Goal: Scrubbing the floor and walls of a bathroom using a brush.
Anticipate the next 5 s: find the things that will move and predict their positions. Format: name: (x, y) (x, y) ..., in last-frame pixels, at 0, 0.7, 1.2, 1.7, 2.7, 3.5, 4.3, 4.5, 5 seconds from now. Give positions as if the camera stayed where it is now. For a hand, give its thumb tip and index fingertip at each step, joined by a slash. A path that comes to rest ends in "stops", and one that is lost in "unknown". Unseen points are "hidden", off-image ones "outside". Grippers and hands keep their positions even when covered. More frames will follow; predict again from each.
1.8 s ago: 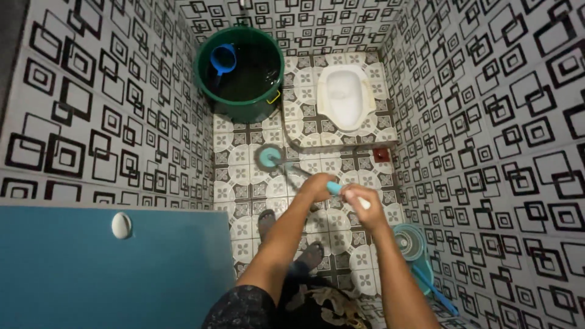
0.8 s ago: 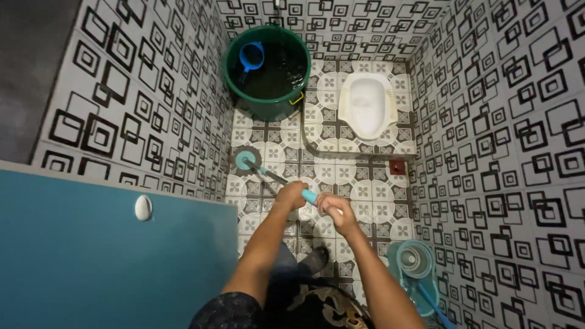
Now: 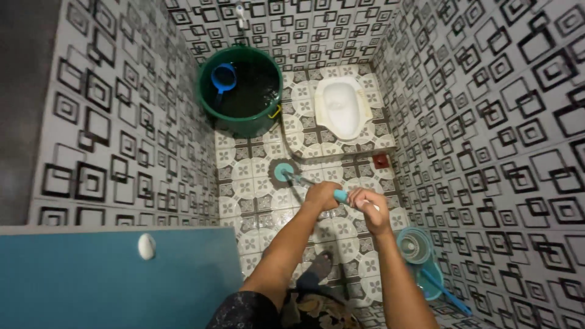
teal long-handled mop with round head: (303, 180) (225, 184) (284, 188) (248, 189) (287, 188) (257, 192) (312, 189) (354, 184) (370, 183)
left hand: (335, 200)/(338, 196) (258, 206)/(262, 199) (316, 214)/(321, 210) (284, 212)/(290, 207) (318, 212)/(323, 208) (299, 218)/(299, 211) (341, 213)/(347, 208) (379, 213)/(379, 208) (396, 213)/(393, 206)
right hand: (361, 205)/(359, 208) (268, 209)/(270, 213) (328, 220)/(326, 228) (301, 221)/(298, 224) (333, 218)/(331, 224) (317, 216)/(314, 221) (378, 214)/(373, 219) (403, 216)/(399, 222) (431, 218)/(426, 222)

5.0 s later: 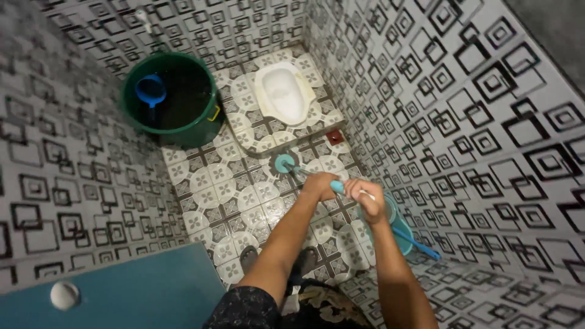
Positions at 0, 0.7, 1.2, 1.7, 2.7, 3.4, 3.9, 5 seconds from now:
teal long-handled mop with round head: (303, 172) (270, 183) (303, 155) (323, 143) (364, 160) (377, 146) (308, 171) (390, 142)
left hand: (338, 193)/(335, 187) (301, 194)/(304, 188) (339, 166)/(343, 162) (354, 156)/(359, 151) (393, 169)/(394, 165) (398, 166)/(394, 159) (335, 180)/(335, 173) (412, 164)/(414, 150)
right hand: (357, 194)/(355, 199) (327, 188)/(328, 195) (371, 151)/(368, 158) (386, 139)/(384, 147) (440, 159)/(440, 167) (435, 164)/(433, 166) (374, 169)/(372, 173) (460, 153)/(459, 161)

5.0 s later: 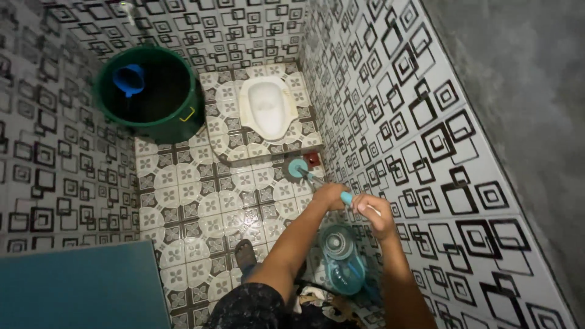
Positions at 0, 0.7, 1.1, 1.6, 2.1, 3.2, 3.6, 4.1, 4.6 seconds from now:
teal long-handled mop with round head: (314, 180) (254, 192) (265, 192) (297, 187) (248, 194) (237, 188) (238, 183) (156, 195) (189, 194)
left hand: (344, 206)/(350, 192) (290, 200)/(294, 195) (305, 204)/(307, 200) (325, 202)/(323, 191) (269, 202)/(269, 195) (271, 205)/(273, 198) (269, 199)/(270, 195) (208, 198)/(203, 196) (234, 204)/(234, 201)
right hand: (361, 206)/(361, 213) (314, 194)/(312, 201) (326, 197)/(324, 207) (332, 204)/(332, 212) (235, 217)/(242, 221) (259, 209)/(261, 217) (248, 211)/(249, 213) (189, 202)/(193, 207) (224, 211)/(226, 218)

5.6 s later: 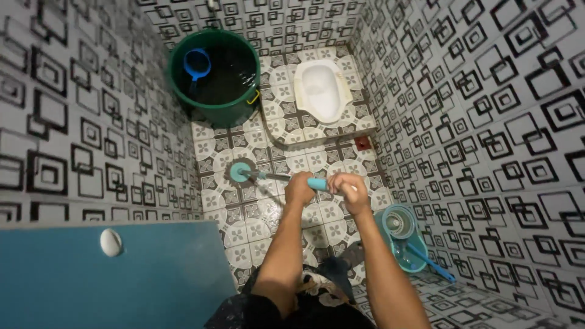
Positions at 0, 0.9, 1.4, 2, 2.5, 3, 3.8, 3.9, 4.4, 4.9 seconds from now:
teal long-handled mop with round head: (278, 177) (357, 165) (334, 173) (347, 181) (385, 176) (388, 172) (419, 193) (420, 193) (374, 184) (406, 195)
left hand: (312, 186)/(313, 183) (372, 192)/(378, 181) (362, 196)/(363, 191) (370, 209)/(375, 205) (392, 211)/(396, 205) (386, 203)/(394, 190) (416, 229)/(420, 225) (421, 231)/(424, 226) (382, 218)/(385, 214) (414, 233)/(417, 225)
right hand: (341, 184)/(339, 191) (394, 196)/(394, 200) (412, 195)/(405, 201) (420, 209)/(412, 216) (415, 213)/(413, 219) (416, 204)/(410, 211) (453, 242)/(451, 242) (458, 244)/(455, 244) (438, 229)/(427, 231) (453, 240)/(448, 244)

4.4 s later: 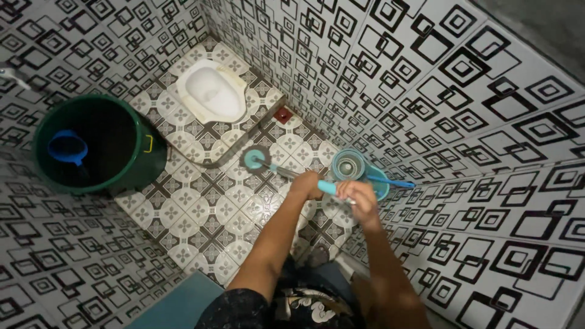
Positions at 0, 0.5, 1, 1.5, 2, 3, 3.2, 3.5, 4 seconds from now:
teal long-handled mop with round head: (286, 173) (318, 168) (317, 174) (281, 185) (322, 183) (272, 193) (294, 193) (328, 184) (306, 192)
left hand: (319, 193)/(321, 186) (352, 191)/(352, 182) (344, 198)/(342, 188) (313, 202)/(316, 194) (352, 203)/(348, 196) (305, 208)/(308, 203) (325, 211)/(328, 206) (351, 212)/(349, 204) (332, 213)/(335, 208)
right hand: (351, 192)/(344, 198) (366, 196)/(364, 203) (367, 203)/(364, 208) (340, 203)/(339, 210) (358, 209)/(355, 214) (338, 210)/(333, 213) (358, 213)/(354, 218) (363, 223)/(364, 227) (372, 221)/(368, 225)

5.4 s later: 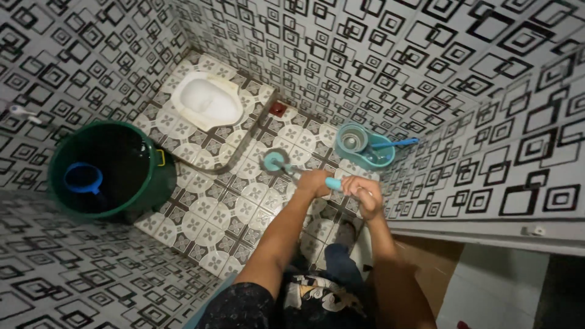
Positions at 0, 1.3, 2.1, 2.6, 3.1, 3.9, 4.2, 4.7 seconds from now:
teal long-handled mop with round head: (297, 171) (299, 159) (319, 140) (309, 131) (266, 134) (290, 108) (275, 90) (256, 71)
left hand: (328, 189)/(329, 183) (331, 179)/(331, 169) (350, 164)/(345, 155) (340, 149)/(338, 139) (303, 152)/(300, 148) (312, 119)/(313, 108) (278, 95)/(276, 81) (263, 57)/(247, 42)
right hand: (356, 189)/(352, 195) (358, 173)/(355, 179) (357, 161)/(355, 164) (347, 149)/(347, 153) (310, 151)/(311, 157) (295, 113)/(299, 113) (280, 92)/(281, 74) (261, 96)/(262, 88)

